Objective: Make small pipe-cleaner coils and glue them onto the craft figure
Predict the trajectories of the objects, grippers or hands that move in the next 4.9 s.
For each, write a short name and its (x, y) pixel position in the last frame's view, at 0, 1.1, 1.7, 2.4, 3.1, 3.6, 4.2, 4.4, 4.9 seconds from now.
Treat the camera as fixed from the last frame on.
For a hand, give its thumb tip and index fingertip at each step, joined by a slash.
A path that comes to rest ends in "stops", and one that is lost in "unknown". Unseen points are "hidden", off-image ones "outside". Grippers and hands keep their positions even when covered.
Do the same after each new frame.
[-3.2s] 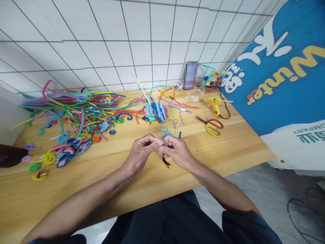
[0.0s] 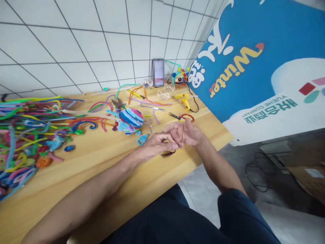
dark purple tassel: (168, 152) (163, 144) (152, 147) (153, 140) (153, 132) stops
yellow hot glue gun: (183, 99) (183, 99) (183, 99) (183, 99) (183, 99) (186, 96) (175, 114) (175, 116) (175, 118)
left hand: (176, 145)/(170, 146) (164, 144)/(160, 146) (159, 134)/(158, 138) (159, 135)/(156, 139) (154, 134)/(154, 136) (157, 133)/(156, 137) (155, 132)/(156, 135) stops
right hand: (189, 112)/(167, 129) (166, 149)/(167, 149) (182, 124)/(183, 123) (156, 133)/(157, 133) (184, 106)/(187, 106) (184, 100)/(185, 99) (170, 120)/(175, 119) (171, 121)/(174, 121) (173, 123)/(175, 122)

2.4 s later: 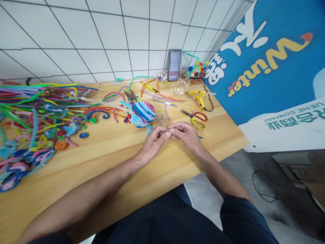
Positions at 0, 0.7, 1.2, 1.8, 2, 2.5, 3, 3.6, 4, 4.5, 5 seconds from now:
dark purple tassel: (164, 135) (166, 128) (166, 129) (165, 128) stops
yellow hot glue gun: (199, 96) (199, 96) (201, 93) (189, 111) (189, 113) (188, 115) stops
left hand: (172, 132)/(168, 136) (167, 130)/(165, 132) (169, 129)/(167, 133) (168, 128)/(167, 130) (166, 128)/(166, 131) stops
right hand: (169, 129)/(169, 129) (199, 103)/(203, 104) (199, 97)/(200, 95) (183, 117)/(188, 116) (184, 118)/(187, 118) (185, 120)/(187, 119) stops

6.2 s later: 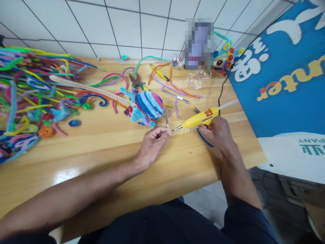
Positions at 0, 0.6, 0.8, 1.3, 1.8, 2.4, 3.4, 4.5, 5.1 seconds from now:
dark purple tassel: (172, 131) (171, 131) (172, 131) (172, 131) (171, 131) (171, 131) (163, 150) (165, 150) (173, 153)
yellow hot glue gun: (204, 118) (200, 119) (201, 119) (202, 119) (202, 119) (202, 119) (226, 102) stops
left hand: (172, 131)/(172, 135) (171, 132)/(171, 137) (171, 132)/(170, 138) (172, 131)/(170, 137) (172, 130)/(170, 137) (172, 130)/(169, 138) (177, 133)/(175, 135) (172, 135)/(175, 133) (176, 137)/(174, 135)
right hand: (201, 124)/(201, 125) (201, 126)/(200, 127) (201, 126)/(199, 125) (201, 126)/(200, 125) (201, 126)/(200, 126) (201, 125)/(202, 126) (222, 107)/(230, 105) (169, 141)/(171, 134) (169, 140)/(169, 140)

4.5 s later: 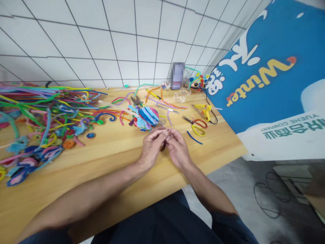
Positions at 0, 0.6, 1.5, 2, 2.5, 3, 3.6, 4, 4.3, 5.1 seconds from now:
dark purple tassel: (164, 144) (170, 147) (170, 140) (170, 141) (171, 139) (171, 137) (155, 126) (152, 126) stops
left hand: (167, 132)/(169, 132) (170, 134)/(169, 135) (174, 142)/(172, 147) (174, 143)/(172, 149) (173, 143)/(171, 149) (173, 143)/(173, 145) (144, 131)/(142, 135) (148, 127)/(146, 133) (149, 127)/(148, 132) (150, 126)/(148, 132)
right hand: (166, 136)/(166, 132) (166, 137)/(166, 139) (171, 133)/(171, 135) (170, 130)/(171, 133) (169, 129)/(170, 134) (170, 127)/(170, 131) (159, 126)/(157, 130) (154, 126)/(153, 130) stops

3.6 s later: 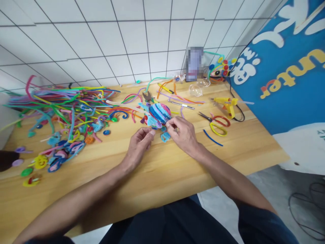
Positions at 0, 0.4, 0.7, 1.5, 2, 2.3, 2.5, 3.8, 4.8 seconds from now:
dark purple tassel: (166, 125) (163, 125) (162, 125) (162, 126) (162, 128) (161, 128) (161, 128) (160, 129) (161, 131)
left hand: (154, 131)/(153, 134) (158, 127)/(157, 132) (160, 126)/(159, 131) (160, 126)/(158, 131) (160, 126)/(158, 131) (160, 125)/(158, 131) (160, 125)/(157, 132) (160, 125)/(158, 131) (161, 128)/(157, 131)
right hand: (171, 125)/(168, 129) (165, 124)/(164, 129) (164, 125)/(165, 128) (164, 125)/(165, 129) (164, 127)/(162, 127) (164, 127)/(161, 129) (165, 126)/(160, 128) (164, 128)/(158, 127) (164, 127)/(157, 129)

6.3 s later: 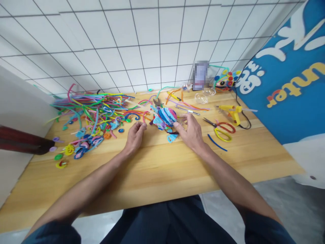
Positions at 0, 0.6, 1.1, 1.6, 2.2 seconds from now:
dark purple tassel: (172, 132) hidden hidden (177, 124) (174, 127)
blue striped pipe-cleaner craft figure: (165, 119) (167, 117) (171, 111) (161, 118) (159, 118)
left hand: (147, 124)/(146, 128) (153, 124)/(157, 123) (141, 108)/(145, 106) (151, 97)/(146, 106) (153, 138)/(157, 105)
right hand: (175, 123)/(178, 118) (166, 123)/(173, 106) (175, 112)/(173, 101) (168, 121)/(163, 103) (165, 119)/(161, 109)

